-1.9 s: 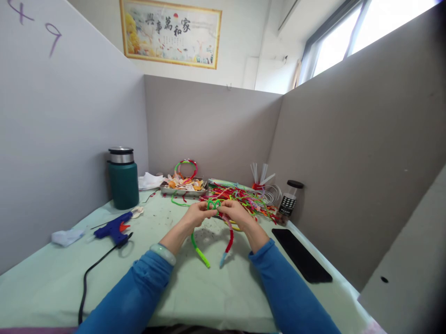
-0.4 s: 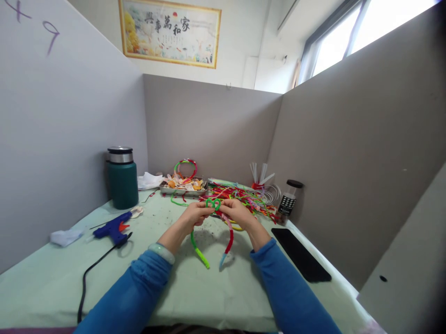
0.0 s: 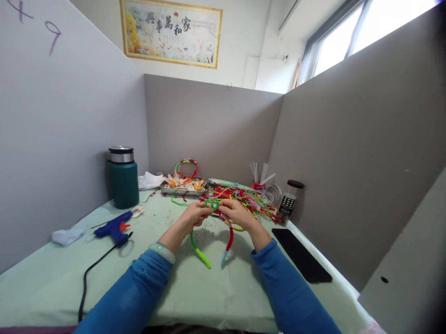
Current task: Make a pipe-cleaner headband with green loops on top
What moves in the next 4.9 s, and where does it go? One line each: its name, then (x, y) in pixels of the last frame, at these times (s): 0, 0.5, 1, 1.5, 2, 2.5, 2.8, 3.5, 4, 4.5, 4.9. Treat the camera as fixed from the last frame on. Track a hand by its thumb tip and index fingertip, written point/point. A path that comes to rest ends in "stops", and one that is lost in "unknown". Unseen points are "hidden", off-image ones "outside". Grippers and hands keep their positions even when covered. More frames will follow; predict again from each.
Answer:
right hand: (217, 208)/(219, 212) (216, 206)/(218, 211) (217, 208)/(220, 209) (218, 209)/(221, 208) (220, 203)/(221, 203) (221, 207)/(221, 210) stops

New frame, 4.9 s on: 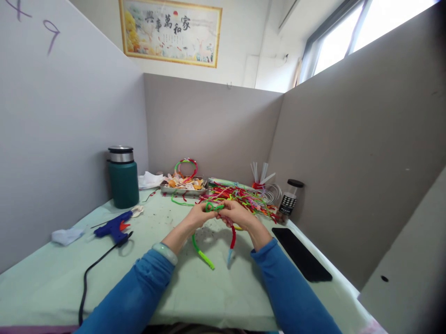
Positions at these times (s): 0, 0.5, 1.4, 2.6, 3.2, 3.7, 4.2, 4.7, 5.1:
left hand: (217, 214)/(214, 215) (216, 215)/(217, 217) (215, 208)/(212, 213) (215, 210)/(215, 206) (216, 209)/(213, 214) stops
right hand: (220, 215)/(219, 211) (221, 215)/(219, 212) (219, 211)/(216, 210) (222, 210)/(220, 212) (221, 212)/(218, 214) (218, 205)/(219, 209) stops

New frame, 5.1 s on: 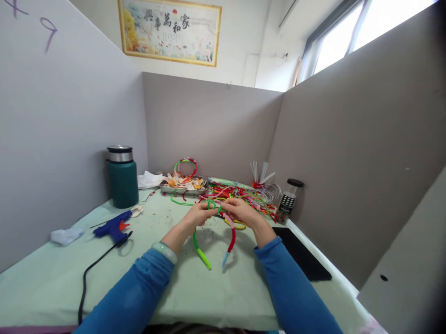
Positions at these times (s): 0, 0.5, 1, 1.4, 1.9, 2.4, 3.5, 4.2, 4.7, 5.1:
right hand: (221, 205)/(226, 210) (222, 207)/(225, 211) (217, 203)/(222, 209) (218, 210)/(221, 214) (220, 211)/(222, 214) (219, 208)/(219, 211) (217, 207)/(218, 213) (219, 209)/(216, 210) (217, 210)/(213, 210) (217, 202)/(215, 203)

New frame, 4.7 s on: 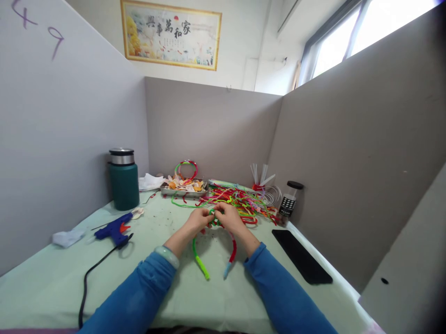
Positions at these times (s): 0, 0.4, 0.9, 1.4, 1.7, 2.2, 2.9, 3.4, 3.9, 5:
left hand: (217, 216)/(214, 220) (214, 214)/(211, 218) (214, 215)/(209, 218) (211, 209)/(207, 215) (212, 215)/(207, 213) (212, 213)/(208, 212) (212, 211)/(207, 214) (213, 212)/(209, 216) (214, 215)/(212, 221) (212, 215)/(211, 214)

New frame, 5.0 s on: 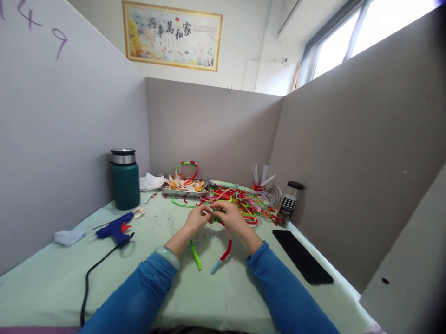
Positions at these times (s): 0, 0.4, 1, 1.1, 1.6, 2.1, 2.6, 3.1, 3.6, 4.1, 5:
right hand: (214, 212)/(209, 209) (216, 206)/(210, 205) (212, 209)/(205, 202) (215, 205)/(210, 200) (217, 212)/(215, 214) (215, 210)/(215, 211) (213, 211)/(215, 214) (218, 204)/(219, 208) (216, 215)/(221, 218) (222, 220)/(218, 213) (223, 219)/(220, 215)

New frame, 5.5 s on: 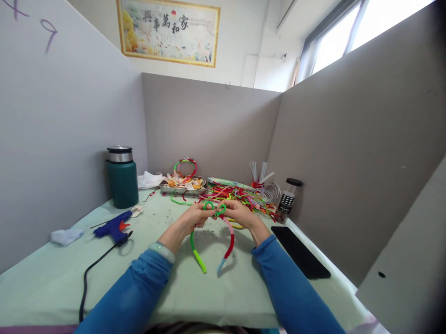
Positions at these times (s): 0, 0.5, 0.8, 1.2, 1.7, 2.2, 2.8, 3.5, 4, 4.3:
right hand: (220, 212)/(218, 211) (222, 218)/(220, 214) (218, 214)/(218, 212) (214, 210)/(216, 212) (214, 209)/(220, 212) (215, 206)/(218, 209) (220, 198)/(216, 206) (215, 207)/(218, 207) (216, 204)/(219, 205) (214, 208)/(216, 211)

